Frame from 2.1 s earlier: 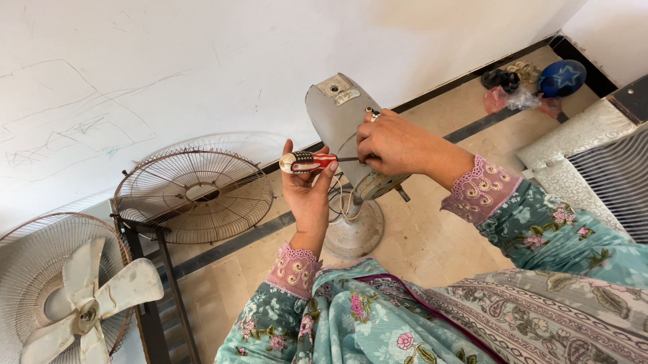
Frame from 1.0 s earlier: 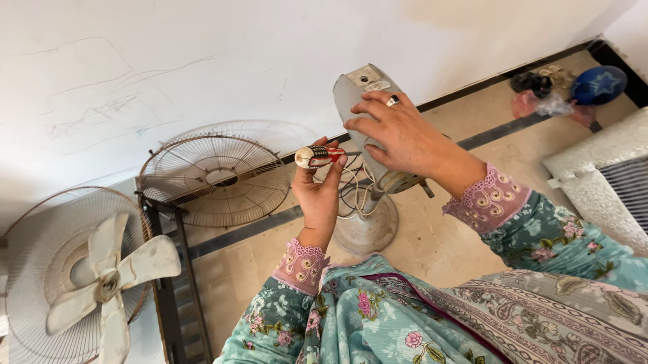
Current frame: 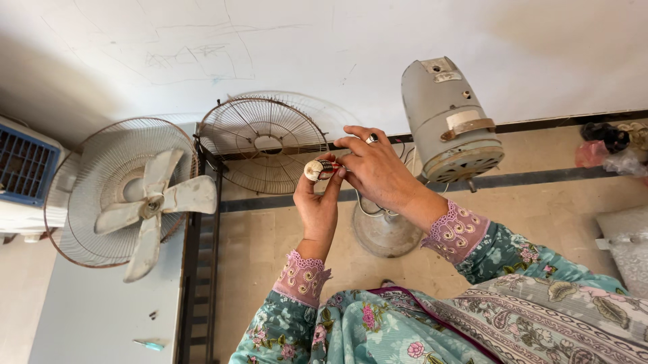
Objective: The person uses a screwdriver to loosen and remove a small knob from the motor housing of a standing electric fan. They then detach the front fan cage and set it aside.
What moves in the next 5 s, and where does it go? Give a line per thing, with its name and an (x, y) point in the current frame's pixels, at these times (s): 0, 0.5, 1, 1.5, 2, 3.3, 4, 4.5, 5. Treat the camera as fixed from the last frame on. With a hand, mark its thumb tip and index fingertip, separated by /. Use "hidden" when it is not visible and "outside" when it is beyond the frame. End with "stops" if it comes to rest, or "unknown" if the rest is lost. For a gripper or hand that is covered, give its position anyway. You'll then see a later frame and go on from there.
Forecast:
stars-and-stripes screwdriver: (321, 170) (272, 142) (249, 128) (254, 117) (255, 121) (255, 110) (246, 79) (242, 66) (252, 80)
rusty wire fan cage with open hub: (264, 145) (264, 145) (264, 145) (278, 133) (288, 139) (322, 126) (331, 123) (328, 122) (326, 148)
left hand: (342, 171)/(331, 155) (286, 146)/(274, 131) (259, 132)/(248, 124) (259, 121)/(251, 113) (259, 124)/(254, 117) (262, 113)/(251, 93) (257, 78)/(250, 71) (254, 62)/(242, 59) (253, 72)/(248, 65)
right hand: (344, 175)/(340, 164) (302, 151)/(300, 132) (300, 130)/(302, 118) (292, 113)/(291, 100) (298, 111)/(296, 109) (325, 81)/(319, 81) (353, 49)/(360, 47) (380, 31)/(384, 29) (403, 47)/(414, 47)

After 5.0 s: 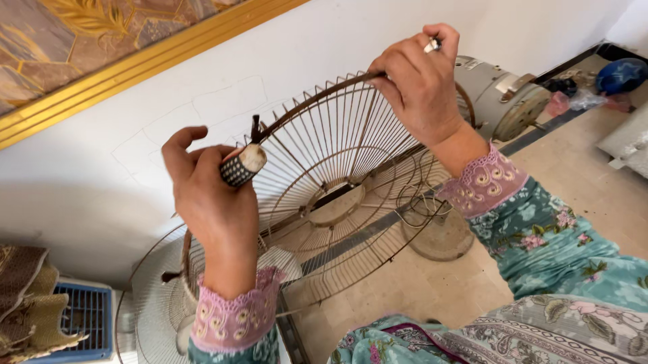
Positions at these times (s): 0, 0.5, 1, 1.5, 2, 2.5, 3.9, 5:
stars-and-stripes screwdriver: (240, 167) (273, 178) (382, 122) (431, 71) (434, 77) (435, 86) (429, 105) (422, 140)
rusty wire fan cage with open hub: (333, 197) (369, 206) (480, 181) (525, 109) (529, 90) (518, 90) (503, 87) (555, 113)
left hand: (238, 159)/(232, 155) (268, 170)/(269, 163) (374, 120)/(378, 109) (424, 65)/(429, 54) (423, 81)/(431, 64) (421, 97)/(433, 69) (415, 106)/(423, 80) (436, 111)/(418, 118)
right hand: (369, 77)/(379, 73) (432, 78)/(433, 73) (556, 35)/(555, 27) outside outside outside (576, 5)/outside outside

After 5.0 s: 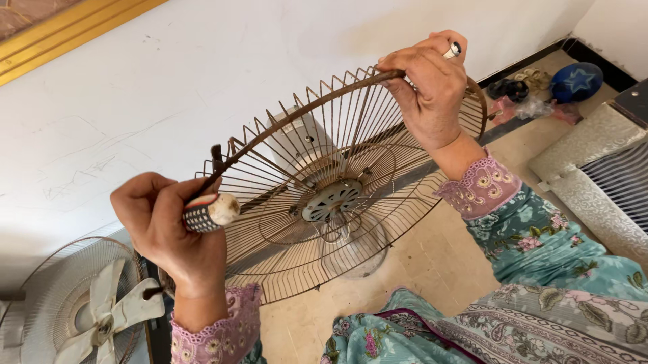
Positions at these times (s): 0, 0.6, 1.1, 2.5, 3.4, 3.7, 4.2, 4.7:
stars-and-stripes screwdriver: (205, 213) (229, 209) (267, 177) (301, 150) (300, 146) (310, 143) (315, 139) (303, 156)
rusty wire fan cage with open hub: (330, 194) (333, 185) (349, 169) (366, 151) (365, 150) (369, 149) (372, 145) (363, 144)
left hand: (227, 179)/(201, 189) (240, 175)/(218, 183) (264, 150)/(250, 149) (294, 121)/(293, 94) (288, 125)/(291, 98) (304, 135)/(303, 96) (311, 117)/(308, 91) (305, 131)/(298, 111)
right hand: (381, 78)/(384, 69) (350, 179)/(369, 147) (345, 207)/(328, 181) (363, 174)/(338, 162) (355, 181)/(341, 161) (362, 182)/(349, 156) (366, 177)/(353, 154) (358, 186)/(344, 164)

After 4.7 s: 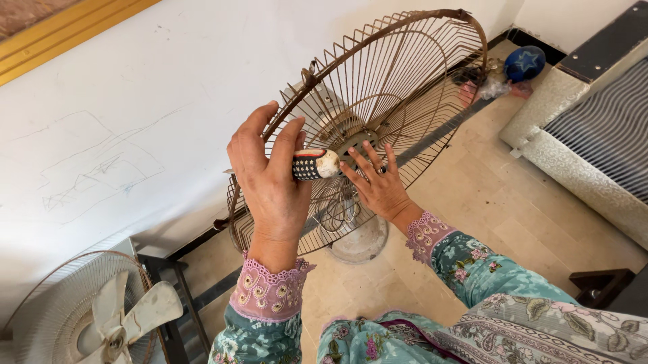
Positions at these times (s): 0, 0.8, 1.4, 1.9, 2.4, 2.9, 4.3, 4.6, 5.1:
stars-and-stripes screwdriver: (307, 165) (256, 267) (196, 355) outside outside outside outside outside outside
left hand: (306, 138)/(298, 118) (262, 241)/(244, 229) (203, 333)/(186, 326) (189, 361)/(172, 343) outside outside outside outside outside
right hand: (356, 184)/(341, 164) (315, 223)/(296, 208) (274, 293)/(250, 283) (249, 326)/(219, 318) outside outside outside outside outside

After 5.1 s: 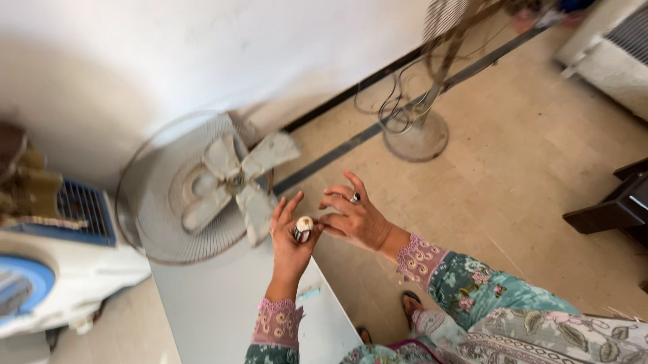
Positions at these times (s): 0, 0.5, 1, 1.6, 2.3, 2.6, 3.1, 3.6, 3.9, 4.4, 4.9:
stars-and-stripes screwdriver: (303, 230) (391, 225) (454, 113) outside outside outside outside outside outside outside outside
rusty wire fan cage with open hub: (451, 22) (451, 22) (451, 22) (451, 22) outside outside outside outside outside outside outside
small dark metal nuts: (317, 221) (541, 283) outside outside outside outside outside outside hidden hidden hidden
left hand: (323, 227)/(318, 220) (427, 221)/(424, 204) (502, 108)/(497, 103) outside outside outside outside outside outside outside outside
right hand: (323, 228)/(326, 221) (442, 234)/(447, 224) (517, 119)/(519, 100) outside outside outside outside outside outside outside outside

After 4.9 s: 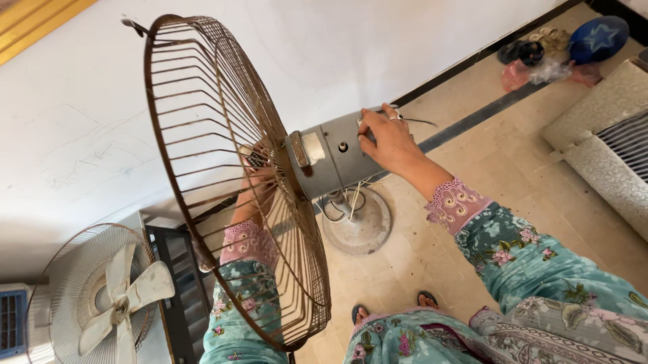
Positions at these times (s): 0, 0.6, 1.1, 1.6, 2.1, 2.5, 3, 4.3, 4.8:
stars-and-stripes screwdriver: (255, 157) (268, 166) (278, 190) (285, 202) (285, 201) (280, 194) (285, 195) (275, 194) (288, 197)
rusty wire fan cage with open hub: (246, 180) (263, 195) (275, 202) (275, 203) (276, 204) (273, 205) (276, 206) (266, 203) (276, 183)
grey fan motor housing: (336, 153) (354, 167) (368, 193) stops
small dark metal nuts: hidden (314, 145) (293, 157) (301, 162) (300, 161) (298, 164) (301, 162) (302, 189) (333, 199)
left hand: (266, 168)/(263, 157) (286, 186)/(280, 171) (300, 201)/(298, 184) (307, 209)/(302, 188) (307, 208)/(300, 179) (303, 201)/(302, 188) (304, 201)/(299, 183) (289, 198)/(281, 170) (306, 197)/(295, 172)
right hand: (362, 140)/(365, 130) (321, 151)/(317, 137) (302, 158)/(300, 153) (307, 166)/(306, 159) (307, 166)/(308, 161) (304, 168)/(305, 163) (310, 164)/(308, 158) (311, 195)/(303, 190) (338, 204)/(338, 198)

